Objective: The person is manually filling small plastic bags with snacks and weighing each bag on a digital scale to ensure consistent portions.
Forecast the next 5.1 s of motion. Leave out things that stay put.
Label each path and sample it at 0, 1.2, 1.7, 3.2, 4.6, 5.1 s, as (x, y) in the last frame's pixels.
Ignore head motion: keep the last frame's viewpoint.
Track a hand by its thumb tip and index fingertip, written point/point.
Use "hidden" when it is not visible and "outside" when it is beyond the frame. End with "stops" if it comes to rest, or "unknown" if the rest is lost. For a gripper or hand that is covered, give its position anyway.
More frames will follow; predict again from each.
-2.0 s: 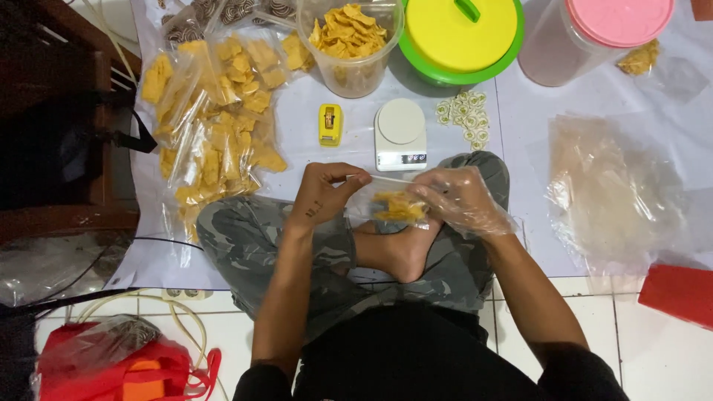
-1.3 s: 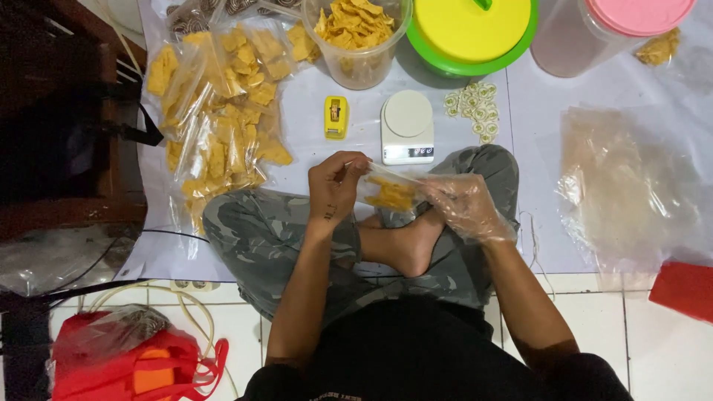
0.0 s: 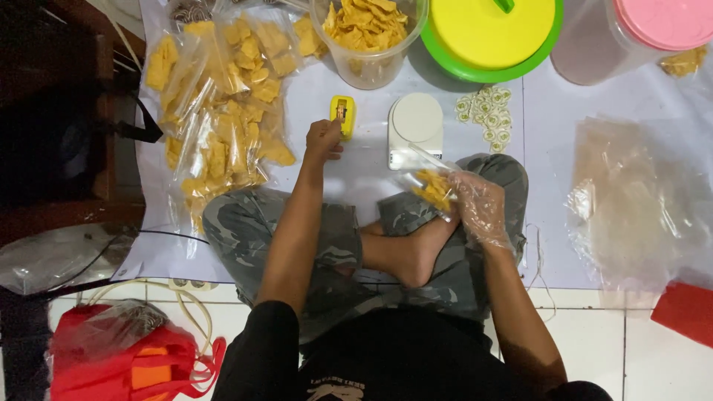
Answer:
small clear bag filled with yellow chips: (432, 187) (417, 203) (418, 202) (412, 181) (422, 116) (419, 120)
left hand: (337, 122)/(336, 127) (340, 138)/(337, 149) (337, 146)/(340, 153) (406, 181)/(398, 201) (418, 105)/(411, 104) (416, 109)/(410, 109)
right hand: (456, 181)/(446, 178) (440, 194)/(432, 195) (442, 195)/(434, 195) (422, 181)/(427, 181) (477, 192)/(471, 185) (475, 191)/(470, 186)

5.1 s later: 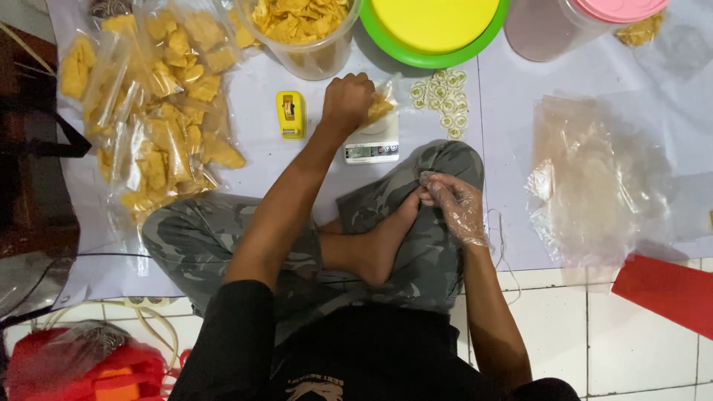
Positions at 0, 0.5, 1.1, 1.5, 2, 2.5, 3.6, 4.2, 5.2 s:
small clear bag filled with yellow chips: (378, 107) (166, 161) (215, 180) (243, 191) (244, 175) hidden hidden hidden hidden
left hand: (374, 95)/(368, 95) (150, 133)/(159, 133) (106, 141)/(90, 151) (206, 162)/(189, 158) (225, 165)/(226, 169) (65, 84)/(44, 68) (200, 168)/(201, 143) (197, 169)/(203, 151) (198, 163)/(201, 153)
right hand: (435, 186)/(430, 180) (431, 186)/(429, 181) (434, 191)/(429, 183) (423, 189)/(423, 182) (426, 192)/(426, 185) (423, 190)/(418, 184) (547, 182)/(572, 166) (587, 177)/(586, 167) (642, 203)/(631, 204)

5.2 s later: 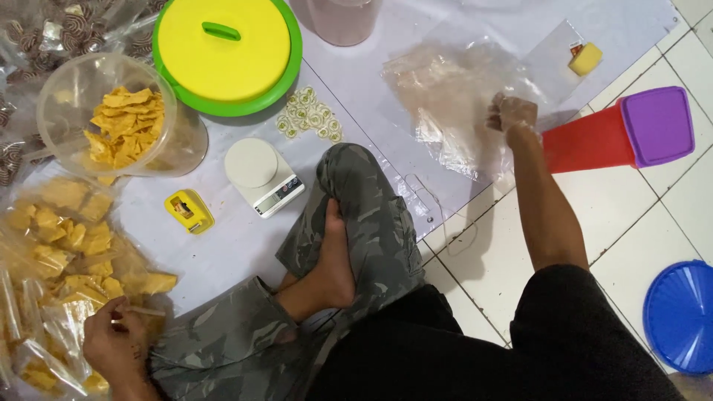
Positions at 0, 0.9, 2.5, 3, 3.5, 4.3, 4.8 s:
clear plastic bag: (490, 117) (285, 231) (324, 301) (318, 295) (313, 292) hidden hidden
tall red plastic container: (590, 138) hidden hidden hidden (458, 61) (371, 192) (366, 191)
purple plastic lid: (657, 126) hidden hidden hidden (554, 28) (354, 191) (344, 230)
left hand: (124, 312)/(121, 301) (236, 235)/(251, 223) (302, 255)/(300, 281) (295, 248)/(286, 286) (276, 251)/(249, 211) (350, 258)/(284, 208) (351, 254)/(263, 214)
right hand: (499, 96)/(493, 101) (298, 192)/(291, 185) unknown

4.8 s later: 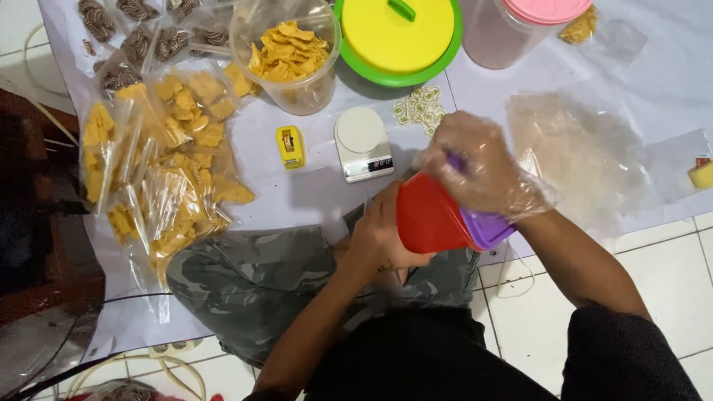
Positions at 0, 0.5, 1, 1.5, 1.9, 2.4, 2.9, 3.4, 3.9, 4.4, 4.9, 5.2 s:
clear plastic bag: hidden hidden hidden hidden (300, 87) hidden hidden hidden hidden (353, 232) (342, 179) (359, 205)
tall red plastic container: (435, 214) (449, 214) (391, 206) (330, 48) (306, 10) (325, 55) (488, 216) (441, 232) (476, 214) (562, 275) (624, 319) (624, 319)
purple plastic lid: (477, 206) (506, 227) (586, 200) (508, 220) (506, 227) (520, 228) (611, 242) (513, 241) (553, 235) (634, 302) (690, 349) (690, 349)
left hand: (448, 240)/(400, 171) (437, 259)/(409, 186) (398, 256)/(376, 201) (302, 68)/(333, 68) (263, 30)/(307, 25) (273, 78)/(312, 52) (424, 256)/(434, 189) (441, 259)/(426, 173) (438, 244)/(437, 167) (359, 181)/(346, 152) (315, 181)/(256, 126) (333, 203)/(271, 141)
right hand: (421, 153)/(442, 167) (500, 148)/(506, 196) (709, 178)/(669, 212) (572, 147)/(547, 177) (550, 154)/(532, 185) (576, 148)/(548, 183) (667, 106)/(593, 159) (416, 145)/(428, 184) (529, 142)/(533, 171) unknown

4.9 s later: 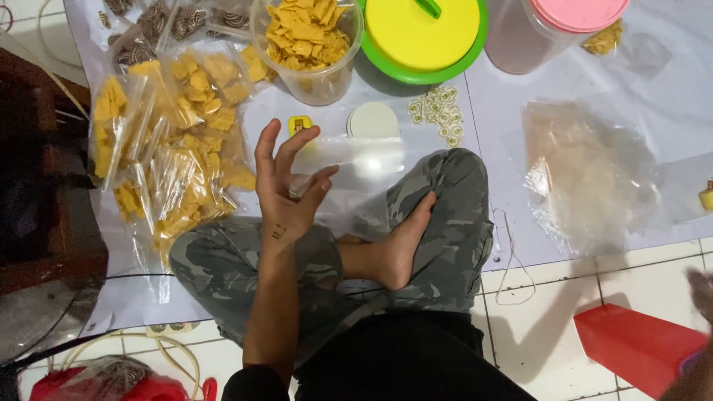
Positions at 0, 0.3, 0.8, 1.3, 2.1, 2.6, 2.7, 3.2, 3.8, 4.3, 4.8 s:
clear plastic bag: (354, 178) (371, 205) (294, 149) (330, 195) (325, 182) (308, 187) (306, 197) (301, 178) (338, 168) (353, 173) (343, 183)
pinch of yellow chips: hidden hidden hidden hidden hidden hidden hidden (329, 21) (346, 157) (361, 169) (341, 183)
left hand: (327, 178)/(271, 119) (343, 202)/(287, 136) (277, 181)/(268, 187) (315, 192)/(302, 185) (311, 198)/(305, 179) (310, 209)/(308, 181) (309, 214)/(307, 188) (298, 196)/(289, 171) (328, 169)/(310, 134) (349, 173)/(337, 144) (328, 179)/(313, 153)
right hand: (674, 245)/(681, 251) (499, 209)/(461, 176) (349, 191)/(345, 161) (360, 203)/(365, 202) (328, 184)/(332, 205) (332, 52)/(313, 19) (331, 57)/(314, 30) (333, 37)/(328, 16) (357, 164)/(354, 151) (357, 172)/(367, 160) (373, 122)/(364, 121)

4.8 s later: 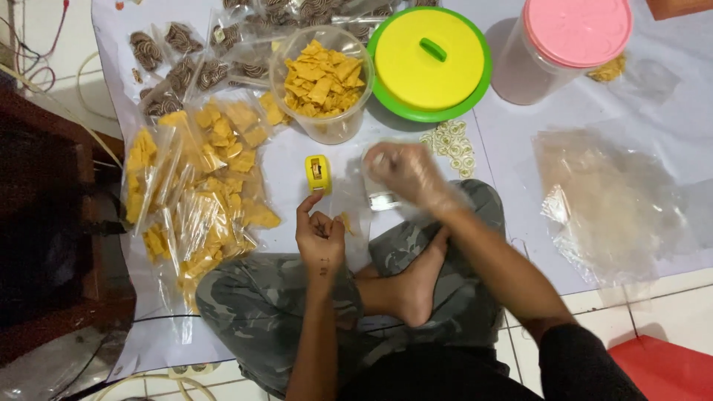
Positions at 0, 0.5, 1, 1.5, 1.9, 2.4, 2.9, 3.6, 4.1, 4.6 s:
clear plastic bag: (349, 223) (340, 219) (345, 222) (364, 227) (374, 241) (376, 234) (328, 247) (298, 230) (308, 221) (304, 211)
pinch of yellow chips: hidden hidden hidden (358, 200) (364, 227) (377, 237) (340, 241) (303, 246) (298, 243) (300, 236)
left hand: (335, 220)/(319, 195) (335, 232)/(324, 206) (338, 233)/(328, 205) (340, 217)/(324, 192) (355, 229)/(342, 204) (359, 234)/(346, 208) (280, 230)/(286, 209) (285, 230)/(296, 214) (282, 226)/(297, 216) (283, 222)/(290, 213)
right hand: (375, 166)/(366, 164) (348, 76)/(350, 73) (334, 66)/(332, 50) (357, 202)/(361, 192) (364, 232)/(378, 228) (383, 218)/(372, 215) (339, 250)/(326, 258) (302, 243)/(299, 218) (351, 191)/(339, 180) (358, 95)/(350, 89)

